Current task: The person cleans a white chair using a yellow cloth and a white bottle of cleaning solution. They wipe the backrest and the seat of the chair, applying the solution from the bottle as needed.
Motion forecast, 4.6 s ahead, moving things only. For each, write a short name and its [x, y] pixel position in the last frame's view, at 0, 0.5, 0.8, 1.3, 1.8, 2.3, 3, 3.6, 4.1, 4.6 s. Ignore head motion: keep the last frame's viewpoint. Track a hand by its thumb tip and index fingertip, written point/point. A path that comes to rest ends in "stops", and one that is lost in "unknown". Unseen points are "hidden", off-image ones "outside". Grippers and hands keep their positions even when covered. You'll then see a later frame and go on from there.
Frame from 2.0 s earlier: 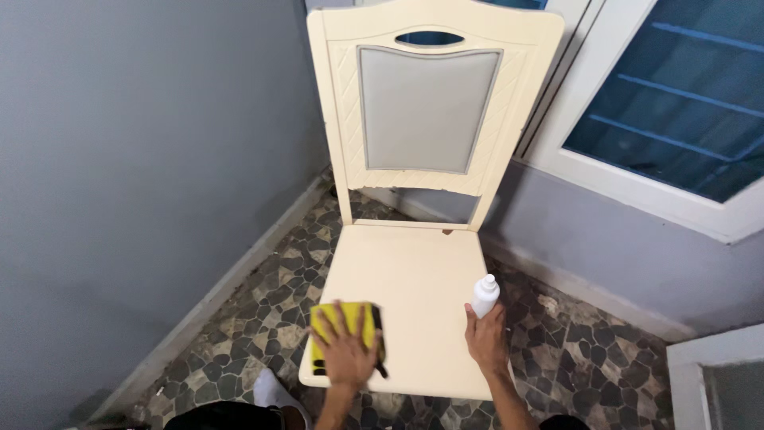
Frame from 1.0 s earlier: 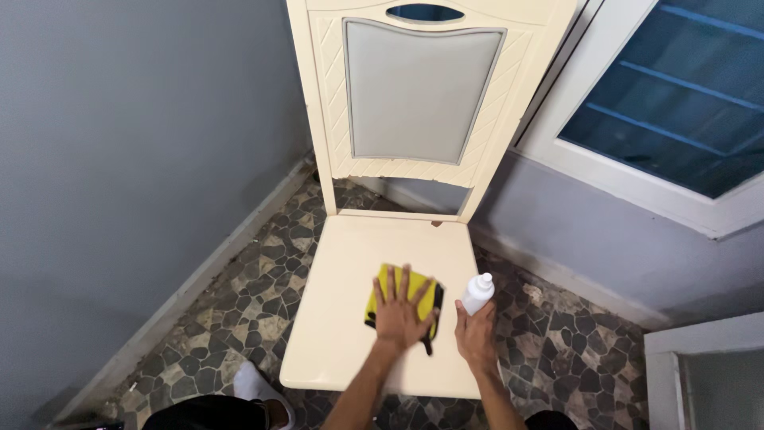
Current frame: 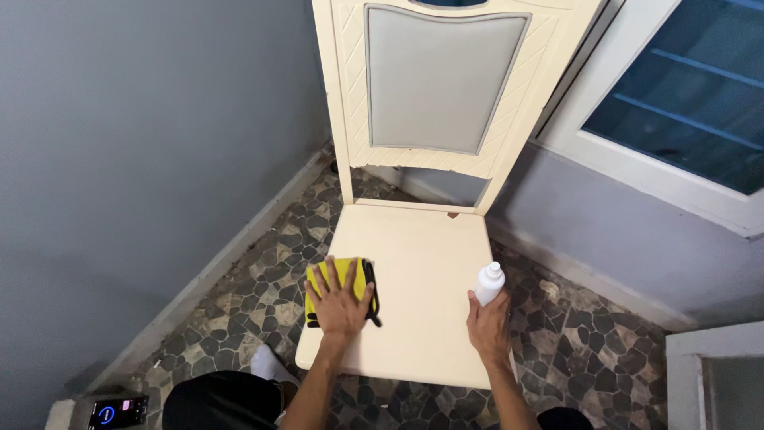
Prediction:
yellow cloth with black trim: [340, 290] [427, 314] [344, 288] [421, 291] [366, 302] [382, 282] [396, 300] [430, 311] [379, 321] [353, 283]
left hand: [371, 283]/[352, 256] [459, 337]/[461, 301] [369, 281]/[361, 254] [449, 307]/[448, 274] [392, 295]/[372, 273] [411, 284]/[396, 255] [427, 311]/[414, 278] [459, 323]/[450, 288] [411, 317]/[393, 285] [377, 277]/[367, 255]

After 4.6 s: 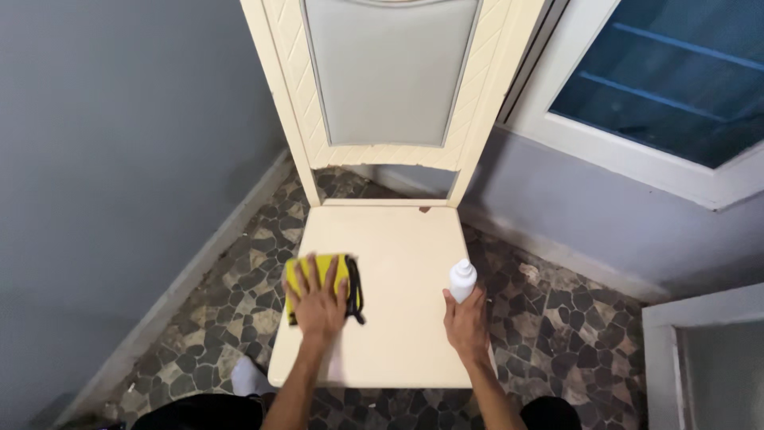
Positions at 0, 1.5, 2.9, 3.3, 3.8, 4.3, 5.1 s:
yellow cloth with black trim: [322, 288] [350, 274] [364, 272] [407, 316] [307, 335] [338, 305] [305, 312]
left hand: [347, 281]/[336, 258] [383, 271]/[364, 244] [399, 271]/[376, 243] [446, 326]/[426, 288] [346, 331]/[320, 299] [375, 309]/[356, 276] [341, 300]/[312, 274]

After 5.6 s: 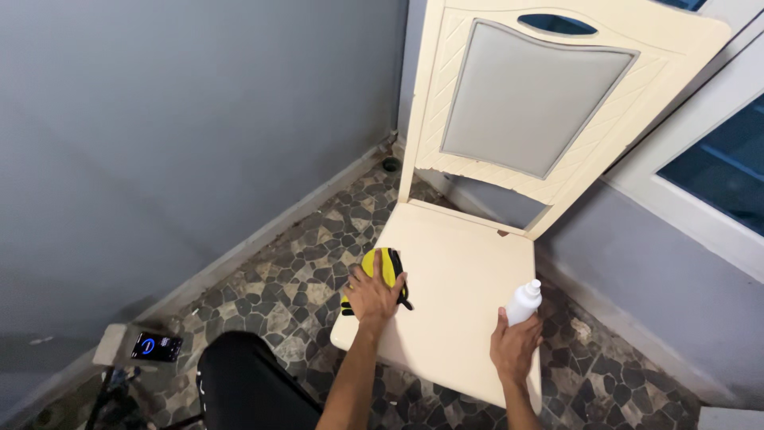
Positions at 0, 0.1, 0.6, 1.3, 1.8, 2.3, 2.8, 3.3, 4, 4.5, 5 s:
yellow cloth with black trim: [375, 281] [378, 273] [382, 274] [378, 316] [373, 314] [370, 289] [392, 284] [443, 338] [523, 344] [519, 379] [519, 364]
white spray bottle: [523, 303] [522, 299] [529, 304] [535, 295] [535, 297] [535, 300] [532, 305] [541, 303] [608, 388] [618, 389] [622, 390]
left hand: [404, 274]/[374, 249] [407, 269]/[377, 243] [410, 275]/[386, 246] [412, 325]/[390, 292] [403, 316]/[377, 288] [400, 293]/[374, 263] [421, 296]/[412, 265] [472, 359]/[472, 319] [554, 378]/[551, 341] [545, 418]/[549, 390] [542, 391]/[546, 380]
right hand: [498, 310]/[533, 309] [498, 309]/[532, 308] [503, 310]/[537, 312] [507, 303]/[541, 304] [507, 304]/[541, 306] [505, 307]/[538, 308] [505, 311]/[537, 314] [510, 312]/[531, 308] [573, 382]/[590, 381] [585, 380]/[601, 380] [589, 382]/[610, 383]

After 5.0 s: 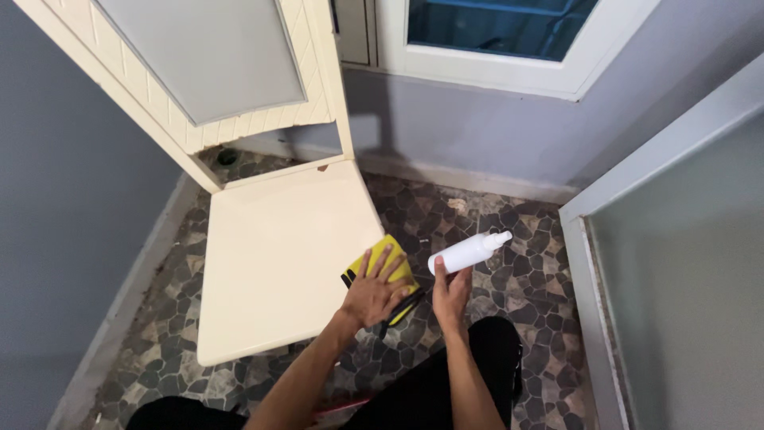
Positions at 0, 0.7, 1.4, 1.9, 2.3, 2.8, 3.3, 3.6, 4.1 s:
yellow cloth with black trim: [382, 281] [374, 301] [309, 315] [257, 335] [245, 309] [239, 250] [250, 207] [273, 253] [294, 290]
white spray bottle: [467, 252] [447, 254] [388, 243] [392, 243] [362, 243] [340, 211] [345, 211] [347, 215] [351, 226]
left hand: [405, 292]/[412, 280] [396, 323]/[410, 298] [330, 319]/[330, 291] [283, 325]/[262, 303] [264, 303]/[253, 279] [256, 245]/[244, 223] [268, 205]/[261, 185] [292, 262]/[292, 239] [315, 296]/[312, 271]
right hand: [438, 261]/[460, 251] [421, 264]/[448, 247] [362, 259]/[375, 250] [361, 255]/[378, 246] [338, 260]/[347, 257] [321, 233]/[347, 204] [323, 230]/[353, 200] [326, 233]/[354, 205] [333, 249]/[356, 233]

